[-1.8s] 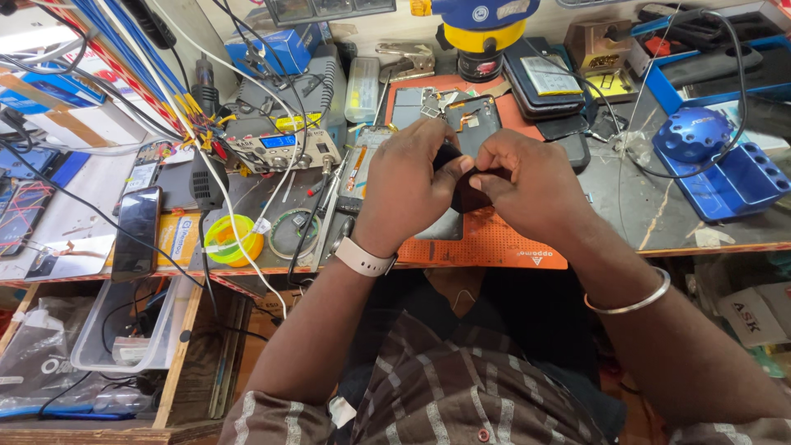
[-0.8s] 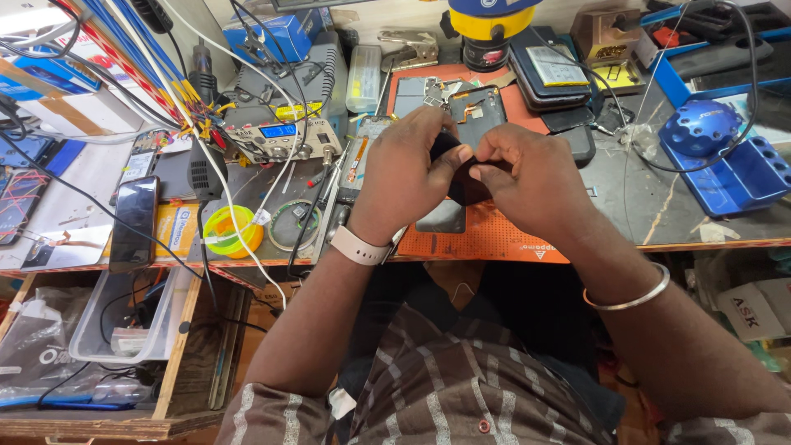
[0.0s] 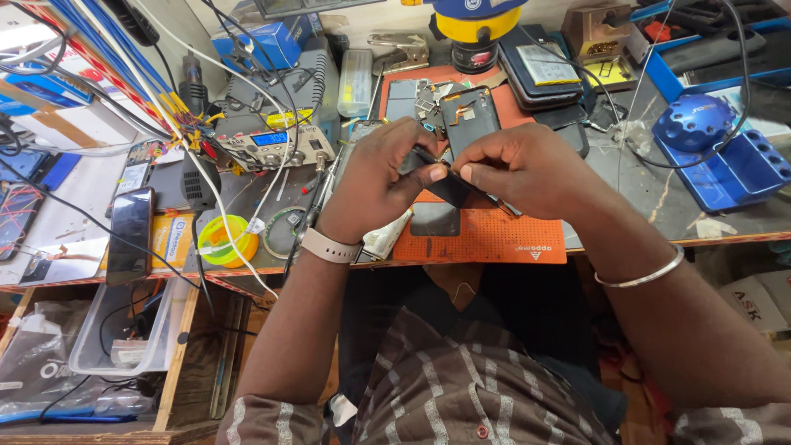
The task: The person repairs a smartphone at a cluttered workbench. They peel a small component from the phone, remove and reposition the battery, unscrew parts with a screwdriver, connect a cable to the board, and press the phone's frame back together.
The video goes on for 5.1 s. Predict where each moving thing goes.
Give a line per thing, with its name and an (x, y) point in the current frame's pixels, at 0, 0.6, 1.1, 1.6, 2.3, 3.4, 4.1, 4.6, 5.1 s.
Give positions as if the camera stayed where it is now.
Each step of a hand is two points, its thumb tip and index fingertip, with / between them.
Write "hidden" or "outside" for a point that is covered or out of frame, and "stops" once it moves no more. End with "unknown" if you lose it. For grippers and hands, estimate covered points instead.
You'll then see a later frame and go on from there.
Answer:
opened smartphone with white and yellow battery: (442, 182) (450, 185) (452, 183) (452, 182) (443, 184) (414, 222) (435, 220) (461, 212) (470, 221)
black phone back cover: (472, 125) (472, 125) (472, 125) (472, 125) (472, 125) (472, 125) (492, 109) (498, 114) (498, 114)
small grey motherboard cover plate: hidden (518, 197) (518, 197) (518, 197) (518, 197) (518, 197) (518, 197) (544, 170) (546, 171)
left hand: (446, 172)/(427, 151) (450, 178)/(436, 158) (454, 177)/(439, 155) (455, 177)/(442, 155) (443, 177)/(423, 156) (381, 219)/(376, 187) (403, 204)/(406, 181) (433, 181)/(419, 159) (438, 194)/(424, 184)
right hand: (467, 173)/(458, 177) (472, 181)/(462, 175) (470, 179)/(460, 172) (472, 179)/(462, 172) (461, 217)/(454, 179) (522, 211)/(542, 174) (519, 166)/(543, 115) (545, 196)/(553, 179) (505, 263)/(515, 215)

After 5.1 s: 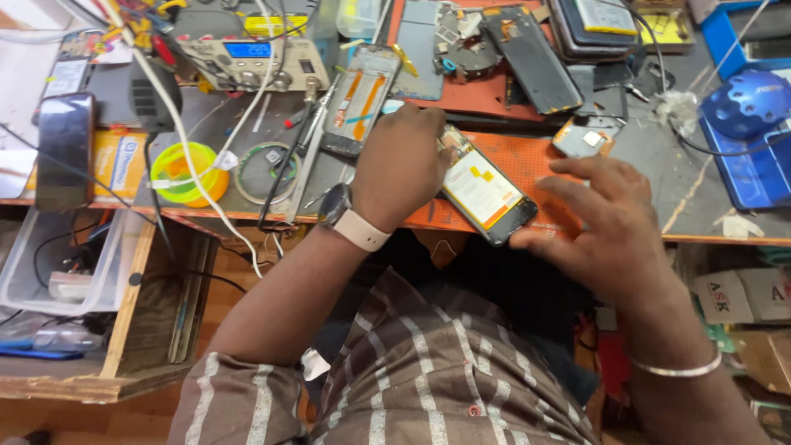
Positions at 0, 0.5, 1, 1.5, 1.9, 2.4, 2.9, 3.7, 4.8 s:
precision screwdriver: hidden hidden hidden hidden hidden hidden (270, 130) (597, 143) (561, 151)
left hand: (451, 150)/(435, 136) (395, 202)/(388, 183) (377, 198)/(372, 193) (333, 222)/(315, 218) (287, 172)/(270, 172) (306, 150)/(300, 141) (289, 125)/(266, 135) (513, 226)/(493, 172) (522, 231)/(501, 164)
right hand: (519, 241)/(542, 188) (514, 243)/(532, 177) (516, 229)/(529, 154) (502, 224)/(519, 149) (530, 294)/(554, 253) (507, 324)/(518, 295) (526, 294)/(538, 265) (579, 151)/(634, 97) (551, 141)/(563, 95)

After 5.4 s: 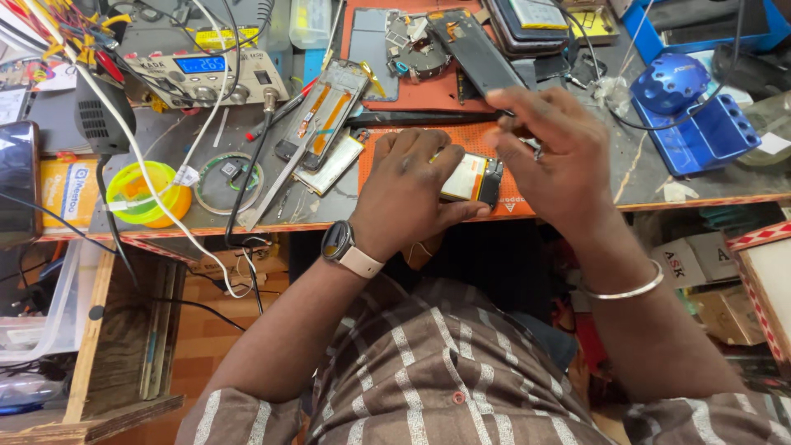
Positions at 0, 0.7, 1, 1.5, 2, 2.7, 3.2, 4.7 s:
precision screwdriver: (506, 133) (515, 126) (515, 126) (516, 126) (522, 126) (514, 128) (514, 130) (506, 126)
left hand: (486, 213)/(459, 154) (485, 214)/(460, 154) (486, 213)/(461, 152) (484, 213)/(459, 154) (476, 201)/(457, 164) (476, 202)/(454, 168) (476, 202)/(455, 165) (470, 175)/(414, 152)
right hand: (494, 132)/(499, 96) (513, 136)/(520, 77) (503, 145)/(513, 80) (505, 143)/(523, 78) (515, 139)/(543, 78) (517, 136)/(521, 77) (517, 136)/(524, 75) (491, 144)/(507, 70)

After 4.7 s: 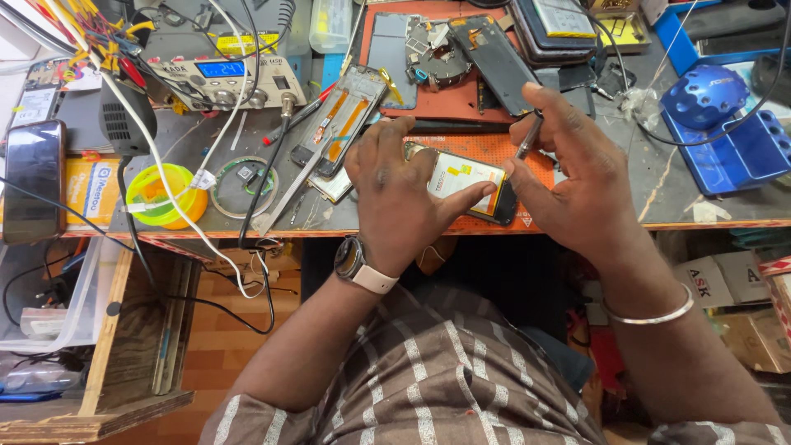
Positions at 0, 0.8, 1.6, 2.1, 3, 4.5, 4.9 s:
opened smartphone with white and yellow battery: (457, 180) (463, 182) (461, 182) (453, 177) (466, 181) (469, 188) (475, 185)
precision screwdriver: (526, 142) (534, 145) (532, 144) (518, 146) (561, 133) (541, 134) (524, 144)
left hand: (487, 189)/(430, 163) (491, 187)/(424, 134) (493, 190)/(427, 140) (482, 192)/(399, 110) (483, 219)/(457, 157) (461, 142)/(461, 144) (501, 209)/(483, 166)
right hand: (511, 159)/(530, 85) (522, 162)/(544, 92) (523, 160)/(542, 93) (522, 151)/(524, 93) (556, 141)/(592, 78) (538, 137)/(562, 78) (522, 140)/(521, 96)

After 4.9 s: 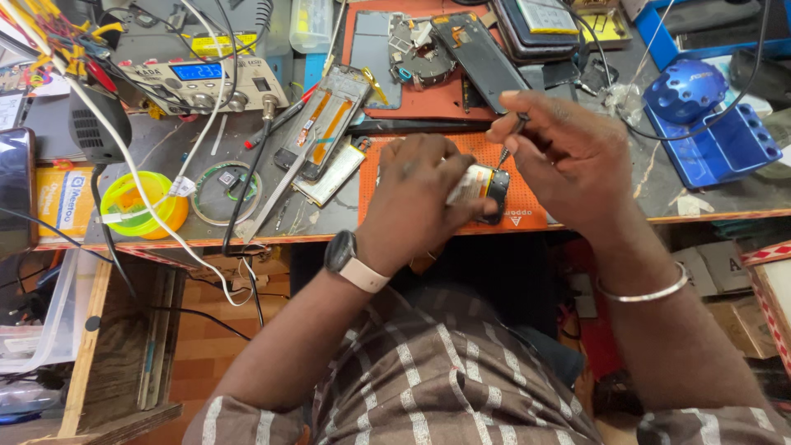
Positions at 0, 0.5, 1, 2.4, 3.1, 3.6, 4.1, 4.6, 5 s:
precision screwdriver: (510, 143) (511, 133) (516, 129) (537, 118) (548, 137) (544, 137) (530, 142) (531, 135) (532, 128)
left hand: (490, 209)/(470, 166) (490, 226)/(465, 180) (492, 226)/(467, 179) (497, 227)/(487, 158) (502, 233)/(477, 153) stops
right hand: (509, 139)/(506, 94) (512, 132)/(513, 78) (512, 142)/(523, 71) (532, 127)/(580, 70) (540, 142)/(575, 87) (539, 143)/(570, 83) (514, 133)/(533, 88) (521, 128)/(540, 78) (527, 149)/(544, 82)

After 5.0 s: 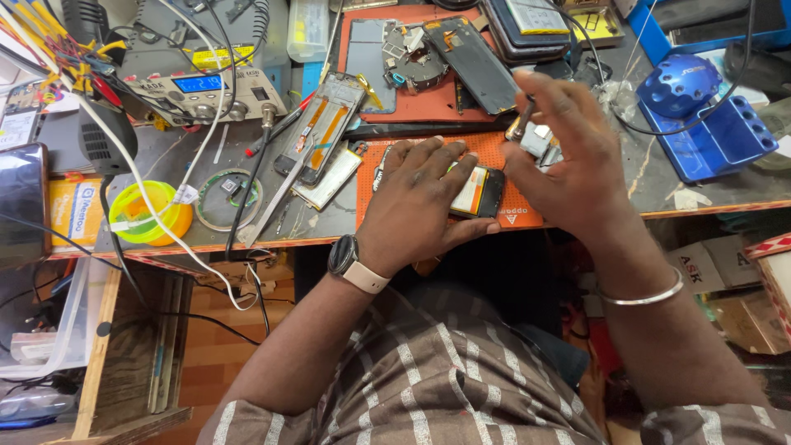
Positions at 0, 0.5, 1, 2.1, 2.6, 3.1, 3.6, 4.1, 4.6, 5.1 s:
precision screwdriver: (520, 127) (523, 128) (526, 133) (535, 141) (529, 157) (526, 179) (509, 191) (506, 182) stops
right hand: (517, 147)/(528, 81) (513, 147)/(535, 76) (510, 146)/(539, 76) (525, 153)/(554, 94) (522, 174)/(549, 107) (519, 195)/(540, 127) (506, 213)/(510, 165) (514, 203)/(504, 149) (501, 203)/(510, 138) (496, 207)/(510, 141)

